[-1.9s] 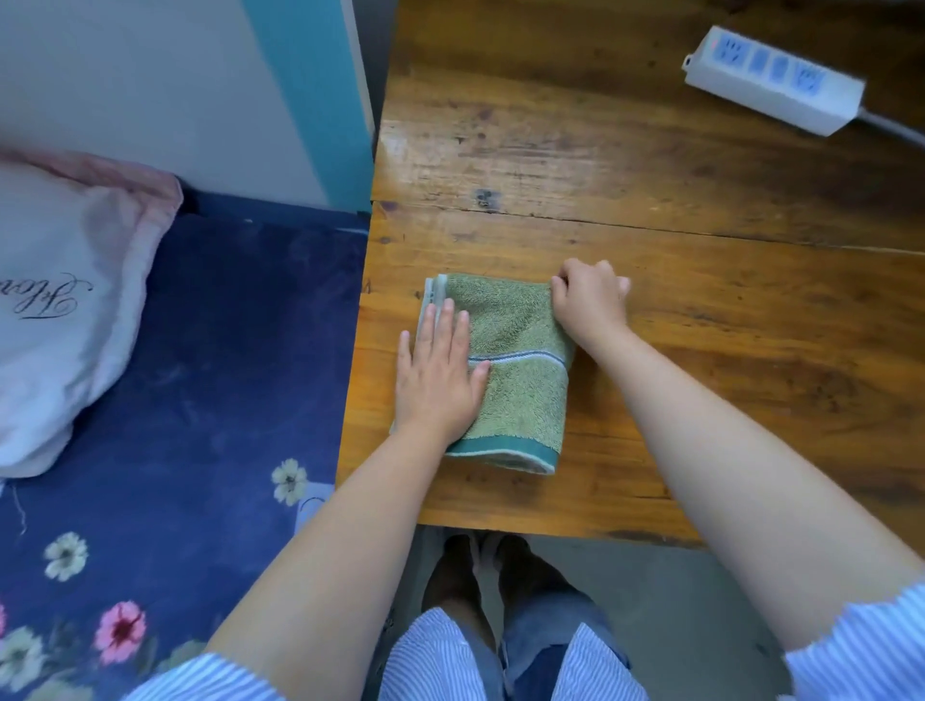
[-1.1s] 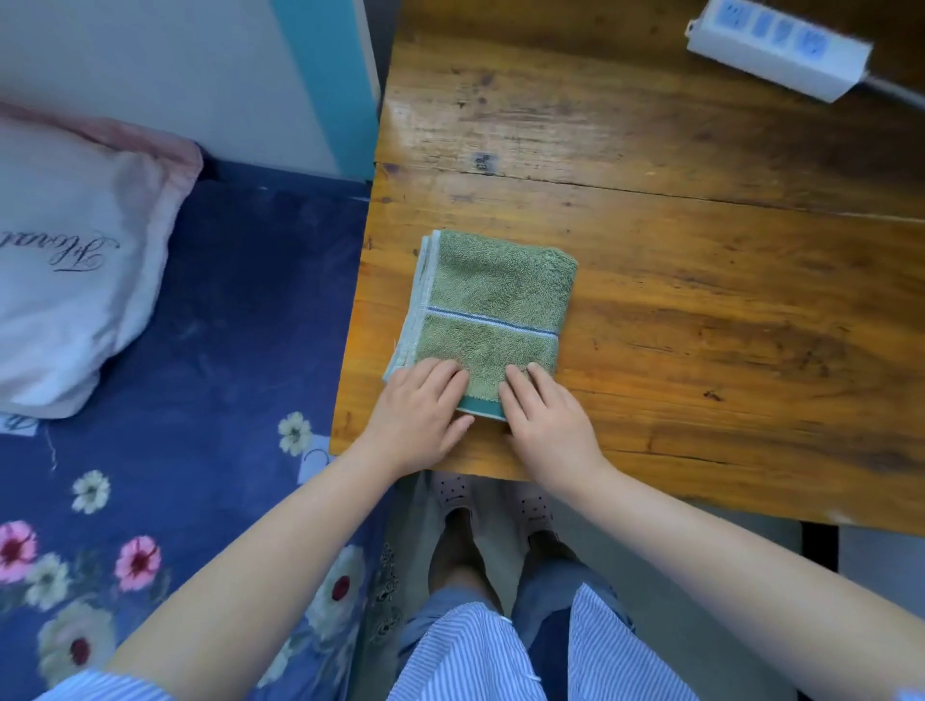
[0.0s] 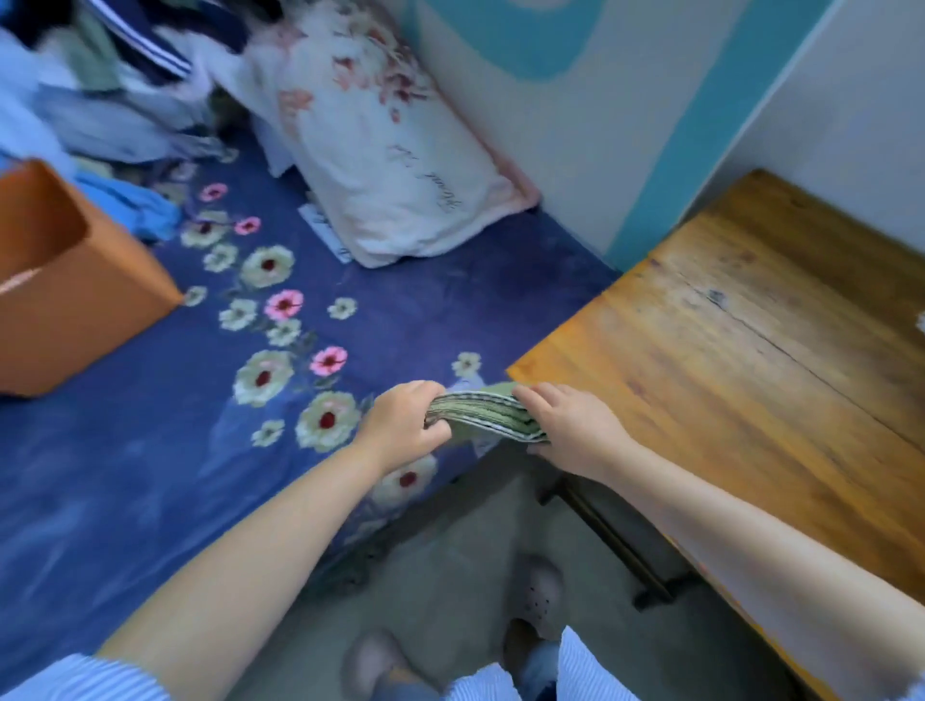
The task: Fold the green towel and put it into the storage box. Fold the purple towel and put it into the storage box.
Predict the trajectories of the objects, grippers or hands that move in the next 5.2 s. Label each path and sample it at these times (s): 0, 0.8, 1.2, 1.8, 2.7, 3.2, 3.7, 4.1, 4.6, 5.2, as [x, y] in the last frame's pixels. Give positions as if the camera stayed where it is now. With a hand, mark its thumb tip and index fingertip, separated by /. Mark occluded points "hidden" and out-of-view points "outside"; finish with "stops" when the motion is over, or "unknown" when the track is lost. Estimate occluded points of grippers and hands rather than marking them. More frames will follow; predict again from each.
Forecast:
green towel: [486, 412] outside outside outside [87, 284] [102, 290] [28, 260] [28, 260] [28, 260] hidden
left hand: [442, 421]/[443, 395] outside outside outside [33, 261]/[24, 267] [73, 287]/[48, 283] outside outside outside [98, 458]/[186, 345]
right hand: [524, 442]/[513, 384] outside outside outside [80, 257]/[87, 249] [76, 277]/[83, 255] outside outside outside unknown

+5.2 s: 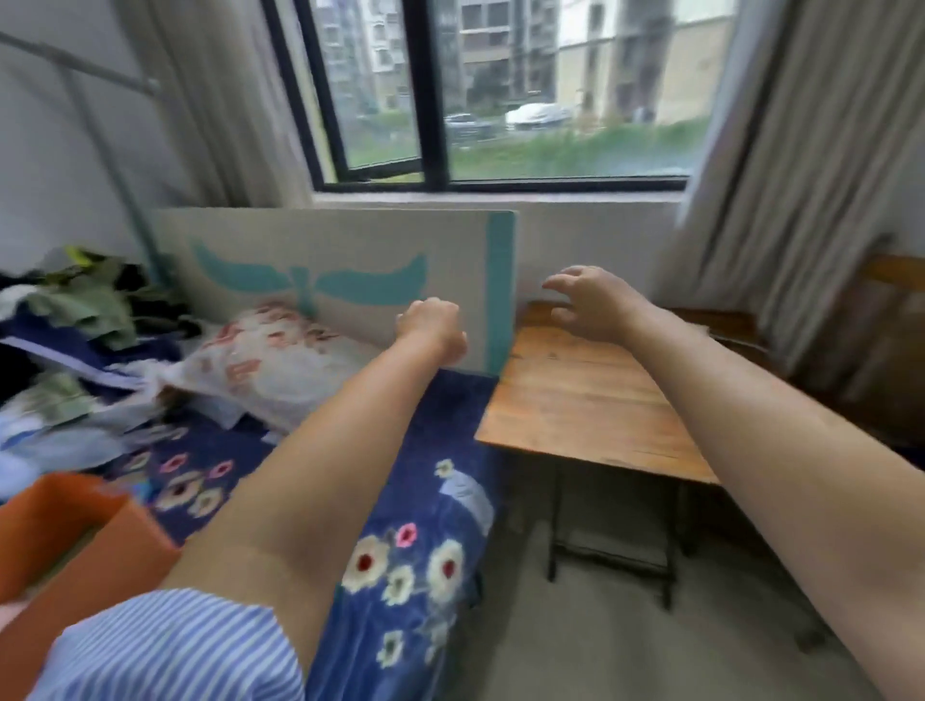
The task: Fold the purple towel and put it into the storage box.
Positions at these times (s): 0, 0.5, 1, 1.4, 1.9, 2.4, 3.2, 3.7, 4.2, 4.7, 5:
purple towel: hidden [870, 466] [870, 466] [870, 466] [858, 462] [875, 440] [820, 257] [636, 330] [602, 377] [603, 378] [608, 370]
left hand: [455, 332]/[444, 328] [820, 315]/[809, 317] [899, 348]/[887, 351] [863, 393]/[860, 396] [844, 466]/[829, 476] [854, 428]/[852, 434] [775, 205]/[766, 213] [577, 316]/[571, 321] [563, 410]/[554, 423] [551, 405]/[555, 404] [547, 381]/[550, 383]
right hand: [550, 308]/[539, 278] outside outside outside outside outside [886, 175]/[865, 183] [705, 306]/[701, 310] [663, 382]/[669, 384] [647, 369]/[646, 366] [643, 350]/[646, 343]

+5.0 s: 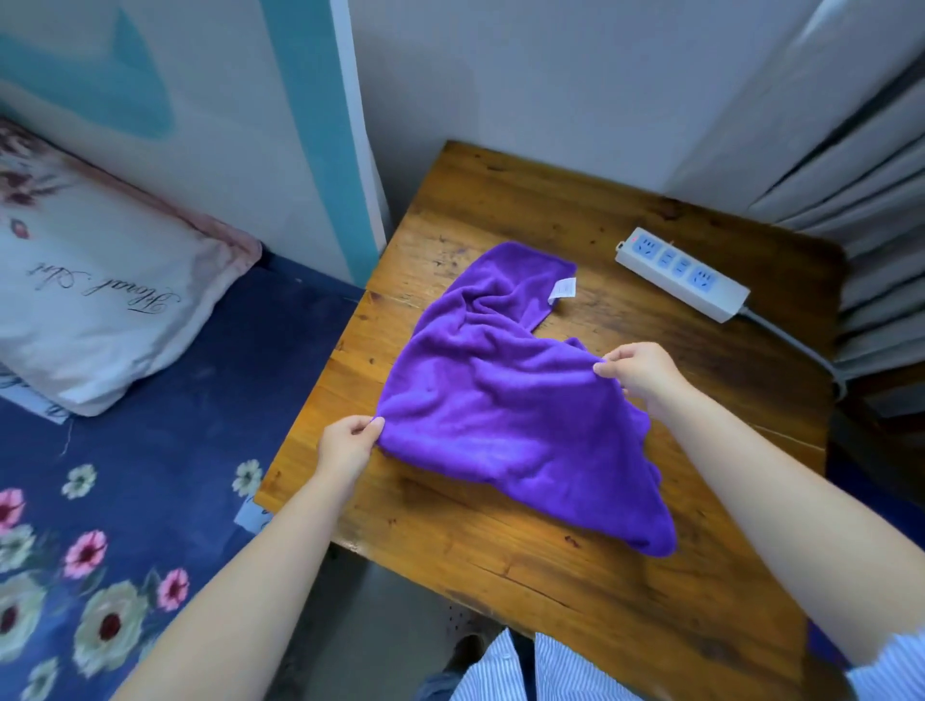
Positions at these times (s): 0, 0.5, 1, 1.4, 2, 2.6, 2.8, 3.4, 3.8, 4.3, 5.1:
purple towel: [509, 402] [538, 64] [498, 247] [440, 433] [444, 464] [466, 445] [468, 438] [465, 425] [462, 426] [455, 424] [541, 64]
left hand: [380, 419]/[385, 424] outside [299, 215]/[294, 233] [299, 488]/[300, 478] [311, 471]/[317, 468] [413, 350]/[418, 348] [414, 314]/[428, 290] [390, 299]/[388, 306] [399, 318]/[395, 319] [382, 292]/[373, 293] outside/[297, 1]
right hand: [591, 372]/[598, 373] outside [689, 243]/[688, 252] [574, 566]/[562, 586] [570, 538]/[564, 534] [581, 349]/[608, 344] [589, 349]/[598, 347] [592, 337]/[587, 339] [565, 349]/[559, 352] [590, 333]/[591, 333] [915, 22]/[902, 16]

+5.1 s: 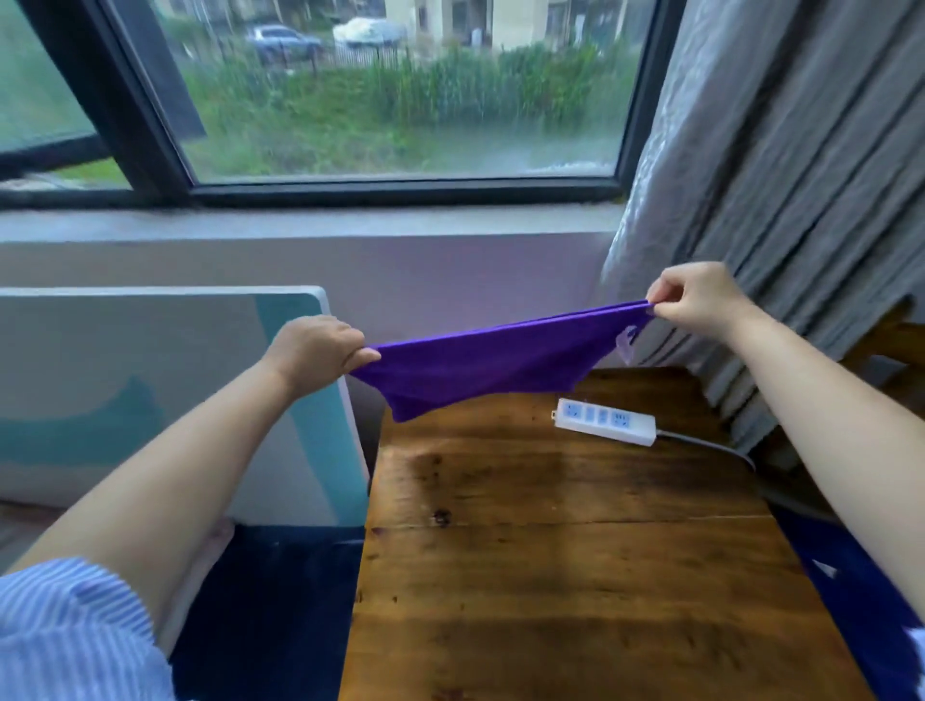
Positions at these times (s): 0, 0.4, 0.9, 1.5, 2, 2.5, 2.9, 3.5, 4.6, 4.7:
purple towel: [499, 358] [525, 417] [512, 391] [493, 509] [496, 561] [497, 564] [500, 563] [500, 562] [508, 538] [507, 540]
left hand: [385, 328]/[333, 361] [380, 320]/[367, 325] [369, 319]/[374, 327] [379, 580]/[374, 575] [375, 683]/[383, 671] [418, 500]/[408, 498] [409, 452]/[399, 448] [409, 456]/[412, 451] [358, 602]/[375, 582] [356, 617]/[374, 594]
right hand: [662, 304]/[655, 300] [671, 315]/[667, 317] [671, 312]/[654, 304] [640, 594]/[631, 598] [613, 694]/[619, 677] [582, 487]/[586, 492] [581, 454]/[591, 447] [581, 456]/[577, 454] [649, 593]/[640, 579] [649, 606]/[639, 592]

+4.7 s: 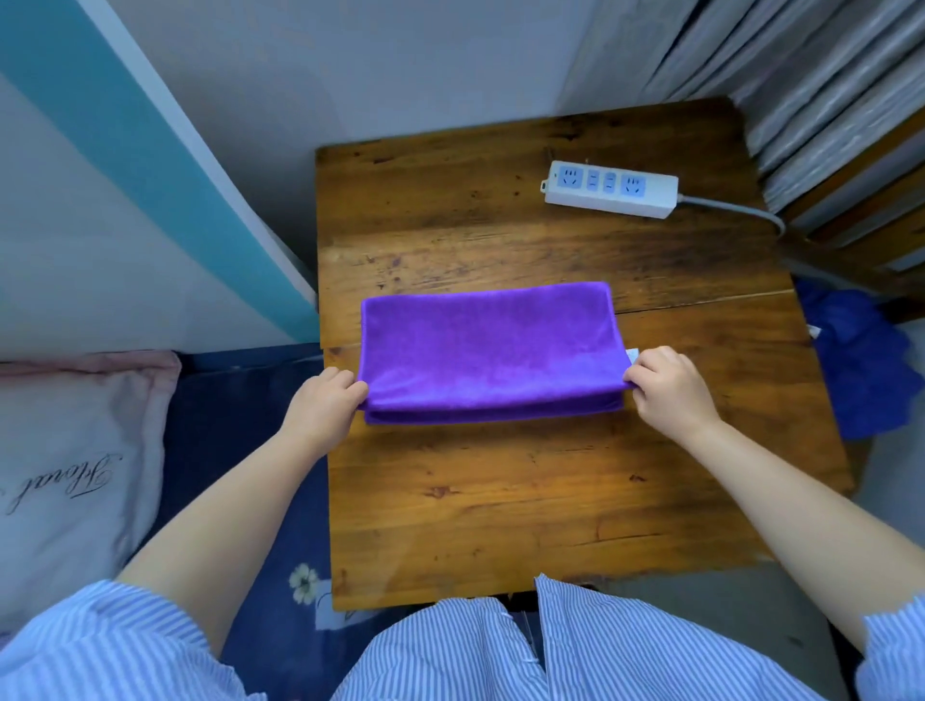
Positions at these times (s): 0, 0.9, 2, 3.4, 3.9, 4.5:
purple towel: [490, 351] [490, 354] [489, 355] [429, 359] stops
left hand: [329, 445]/[342, 425] [447, 337]/[440, 309] [480, 396]/[450, 360] [324, 446]/[314, 421] [391, 396]/[365, 382] [370, 399]/[357, 389]
right hand: [646, 403]/[639, 393] [511, 344]/[507, 330] [589, 397]/[610, 380] [384, 400]/[384, 374] [453, 395]/[449, 386] [468, 448]/[453, 402]

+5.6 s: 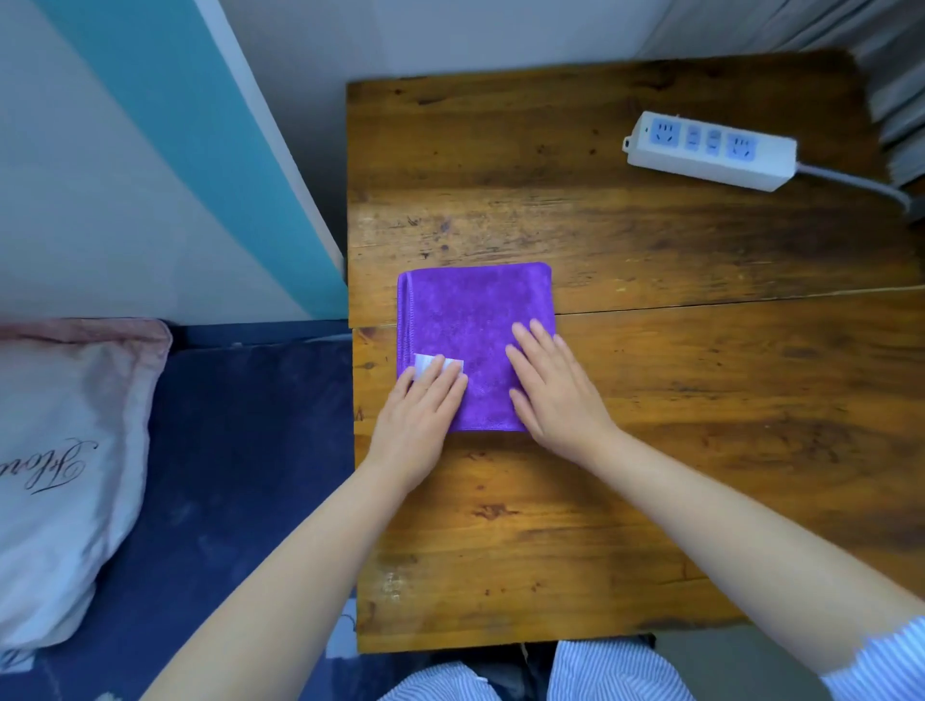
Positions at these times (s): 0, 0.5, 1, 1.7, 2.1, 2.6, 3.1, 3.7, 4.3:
purple towel: [476, 345] [476, 343] [475, 330] [356, 583] outside outside hidden hidden outside
left hand: [433, 419]/[446, 399] [455, 425]/[462, 359] [434, 446]/[437, 403] [308, 667]/[302, 627] outside unknown
right hand: [514, 388]/[513, 352] [546, 399]/[535, 408] [559, 372]/[541, 360] [405, 506]/[374, 495] outside outside unknown

